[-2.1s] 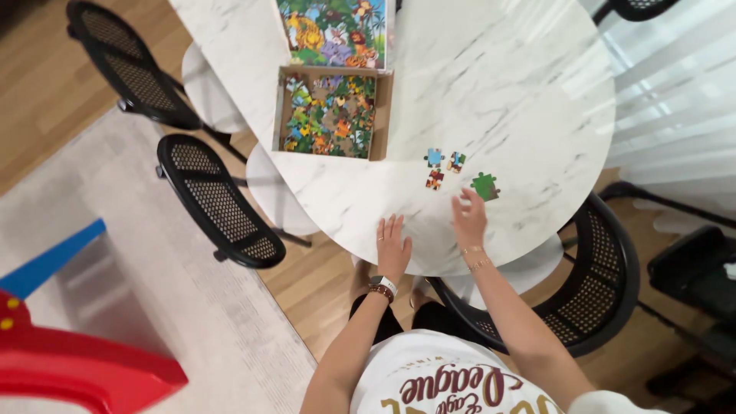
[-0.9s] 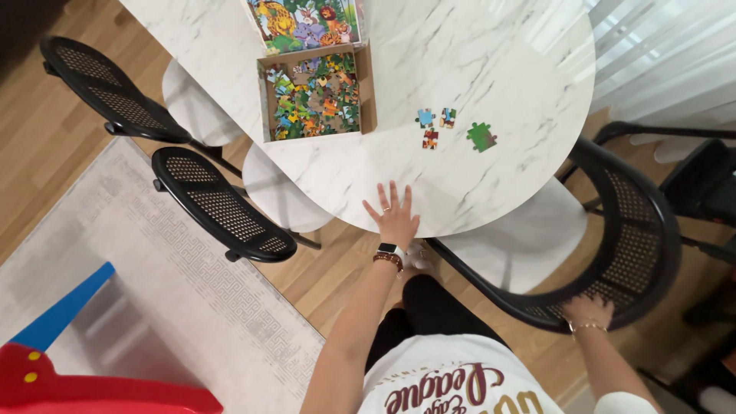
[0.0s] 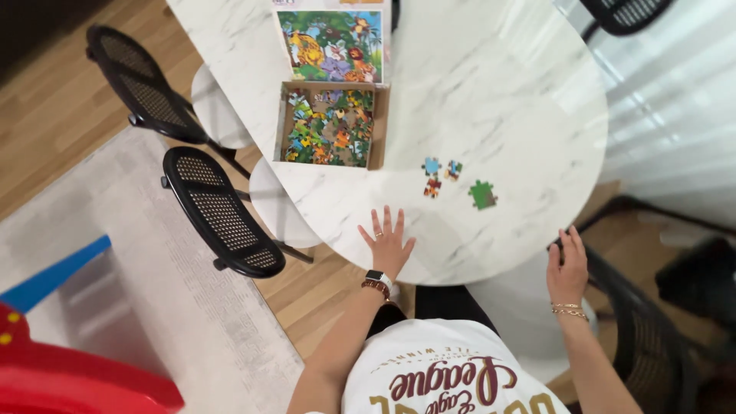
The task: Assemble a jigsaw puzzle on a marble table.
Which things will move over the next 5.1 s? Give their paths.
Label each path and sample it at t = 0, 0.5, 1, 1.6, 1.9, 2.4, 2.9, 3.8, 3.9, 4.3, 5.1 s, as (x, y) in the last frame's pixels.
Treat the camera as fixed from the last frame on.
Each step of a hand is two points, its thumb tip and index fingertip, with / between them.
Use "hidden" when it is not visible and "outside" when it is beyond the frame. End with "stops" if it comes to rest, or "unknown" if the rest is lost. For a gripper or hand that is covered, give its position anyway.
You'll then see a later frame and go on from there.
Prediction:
left hand: (413, 240)/(399, 211) (407, 346)/(389, 342) (430, 299)/(419, 303) (412, 215)/(390, 198) (434, 180)/(427, 157) (440, 192)/(421, 166) (437, 196)/(424, 179) (462, 203)/(433, 167) (463, 204)/(436, 168) (466, 207)/(441, 170) (386, 187)/(383, 178)
right hand: (552, 247)/(561, 232) (488, 175)/(480, 152) (464, 147)/(455, 121) (466, 185)/(447, 152) (458, 168)/(443, 152) (466, 171)/(452, 158) (464, 169)/(449, 158) (477, 198)/(463, 163) (475, 191)/(462, 157) (472, 174)/(459, 143) (324, 157)/(309, 143)

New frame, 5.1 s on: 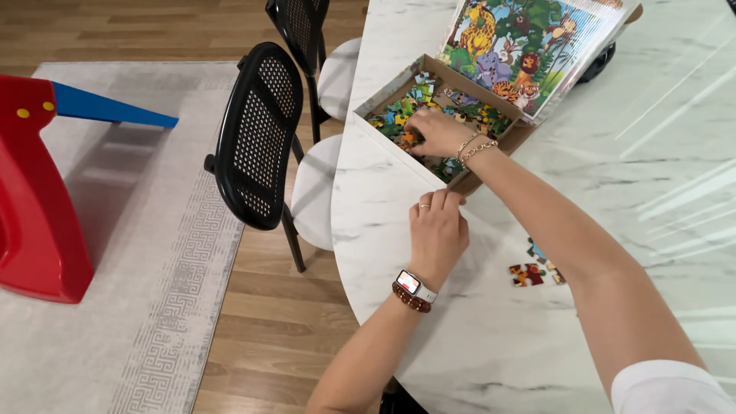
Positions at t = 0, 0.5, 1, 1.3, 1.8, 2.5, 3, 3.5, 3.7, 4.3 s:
maroon lion-face puzzle piece: (527, 275) (527, 275) (527, 275) (527, 275) (527, 275) (527, 275) (527, 275) (527, 275) (526, 255) hidden
orange tiger-face puzzle piece: (408, 138) (457, 134) (532, 304) (523, 308) stops
orange striped puzzle piece with green tabs: (447, 135) (447, 135) (447, 135) (447, 135) (447, 135) (442, 136) (519, 212) (529, 272) (525, 270) (540, 258)
left hand: (457, 217)/(461, 202) (460, 214)/(461, 199) (479, 213)/(481, 211) (485, 216)/(485, 216) (495, 230)/(497, 228) (497, 233)/(498, 229) (492, 219)/(491, 216) (505, 260)/(509, 246) (503, 258)/(509, 245) (523, 259)/(517, 253)
right hand: (411, 152)/(408, 127) (459, 130)/(456, 125) (525, 292)/(512, 294) (539, 286)/(517, 280) (488, 145)/(483, 132) (454, 137)/(457, 130) (543, 205)/(536, 208) (547, 266)/(541, 265) (540, 263)/(534, 262) (553, 268)/(543, 253)

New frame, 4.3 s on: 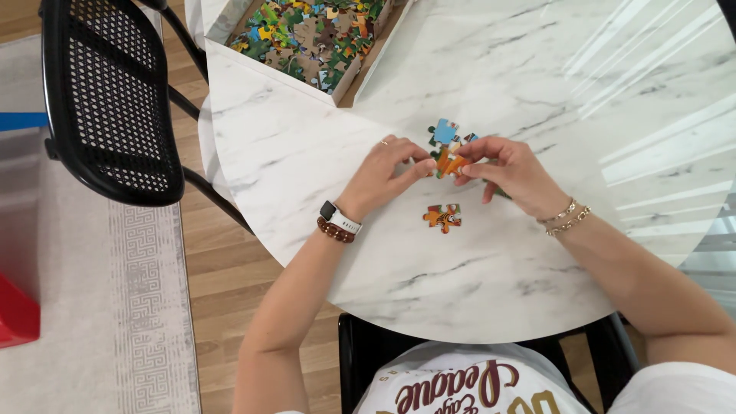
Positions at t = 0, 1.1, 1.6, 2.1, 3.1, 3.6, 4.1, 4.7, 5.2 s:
orange striped puzzle piece with green tabs: (450, 162) (445, 185) (437, 183) stops
left hand: (433, 168)/(428, 163) (421, 175)/(433, 157) (423, 176)/(435, 156) (421, 174)/(434, 156) (421, 172)/(435, 156) (427, 181)/(435, 155) (418, 169)/(431, 149) (409, 162)/(415, 157) (429, 196)/(431, 162)
right hand: (466, 168)/(457, 156) (454, 176)/(449, 170) (446, 178)/(452, 169) (449, 179)/(446, 170) (449, 197)/(443, 180) (445, 196)/(441, 180) (448, 194)/(449, 165) (459, 196)/(466, 167) (453, 193)/(458, 168)

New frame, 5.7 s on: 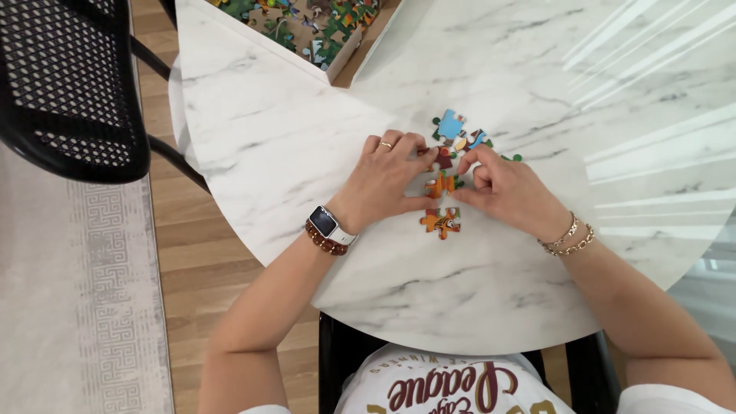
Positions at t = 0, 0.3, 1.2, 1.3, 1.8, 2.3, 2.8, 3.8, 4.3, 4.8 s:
orange striped puzzle piece with green tabs: (443, 184) (441, 186) (457, 194) (457, 191) (464, 196) (463, 198) (475, 224) (457, 199) stops
left hand: (434, 209)/(436, 156) (439, 214)/(432, 143) (437, 221)/(432, 205) (437, 220)/(433, 205) (434, 235)/(432, 203) (432, 238)/(429, 199) (432, 239)/(429, 206) (435, 237)/(428, 199) (438, 235)/(424, 200) (436, 231)/(417, 203)
right hand: (459, 198)/(468, 173) (460, 201)/(465, 173) (471, 209)/(477, 184) (472, 206)/(476, 187) (482, 197)/(475, 189) (482, 197)/(475, 188) (483, 218)/(479, 214) (464, 198)/(459, 177) (450, 199)/(447, 188) (450, 207)/(445, 194)

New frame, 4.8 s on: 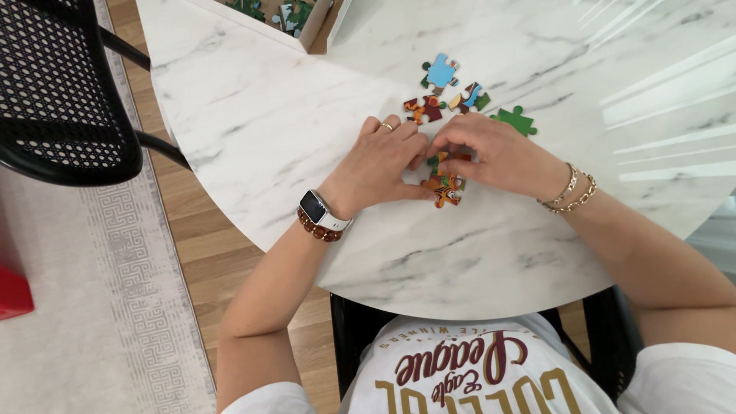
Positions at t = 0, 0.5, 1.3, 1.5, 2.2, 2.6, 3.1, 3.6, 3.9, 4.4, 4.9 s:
orange tiger-face puzzle piece: (445, 191) (446, 190) (444, 188) (444, 188) (458, 172) stops
orange striped puzzle piece with green tabs: (450, 167) (453, 167) (447, 161) (446, 160) (454, 146) stops
orange puzzle piece with dark brown band: hidden hidden hidden hidden hidden hidden hidden hidden outside outside (452, 110)
left hand: (431, 198)/(408, 171) (433, 198)/(410, 170) (433, 203)/(425, 183) (432, 197)/(437, 179) (415, 158)/(425, 148) (394, 119)/(399, 96) (401, 87)/(382, 35) (398, 69)/(362, 29) (398, 72)/(372, 36) (388, 67)/(373, 42) (438, 97)/(431, 96)
right hand: (444, 171)/(438, 158) (449, 168)/(443, 154) (477, 224)/(442, 177) (480, 240)/(452, 181) (486, 231)/(475, 189) (474, 161)/(468, 128) (435, 87)/(425, 59) outside outside outside (448, 98)/(443, 86)

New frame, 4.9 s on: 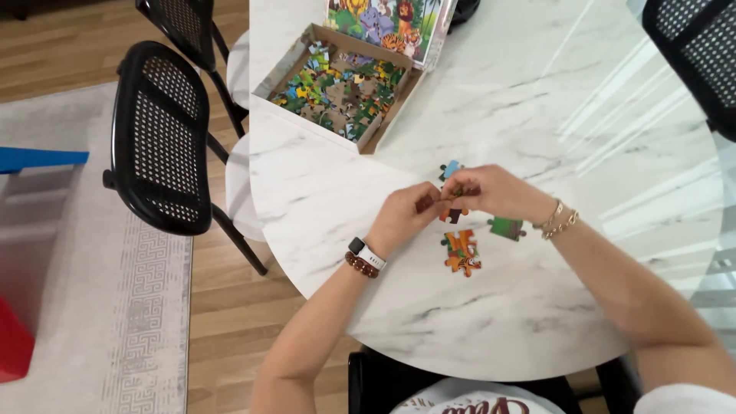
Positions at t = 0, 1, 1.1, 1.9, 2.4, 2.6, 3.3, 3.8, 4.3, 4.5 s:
orange puzzle piece with dark brown band: (453, 212) (443, 201) (443, 201) (444, 190) (460, 188) (459, 188) (452, 185) (433, 189) stops
left hand: (443, 202)/(437, 201) (437, 212)/(438, 189) (438, 213)/(438, 189) (433, 195)/(436, 192) (441, 221)/(434, 202) (438, 216)/(436, 201) (427, 201)/(425, 201) (438, 228)/(434, 229) stops
right hand: (450, 203)/(446, 195) (460, 200)/(455, 194) (460, 200)/(456, 195) (462, 189)/(458, 188) (469, 183)/(461, 175) (468, 183)/(459, 174) (459, 177)/(446, 167) (435, 180)/(427, 174) (433, 190)/(432, 179) (432, 190)/(435, 178)

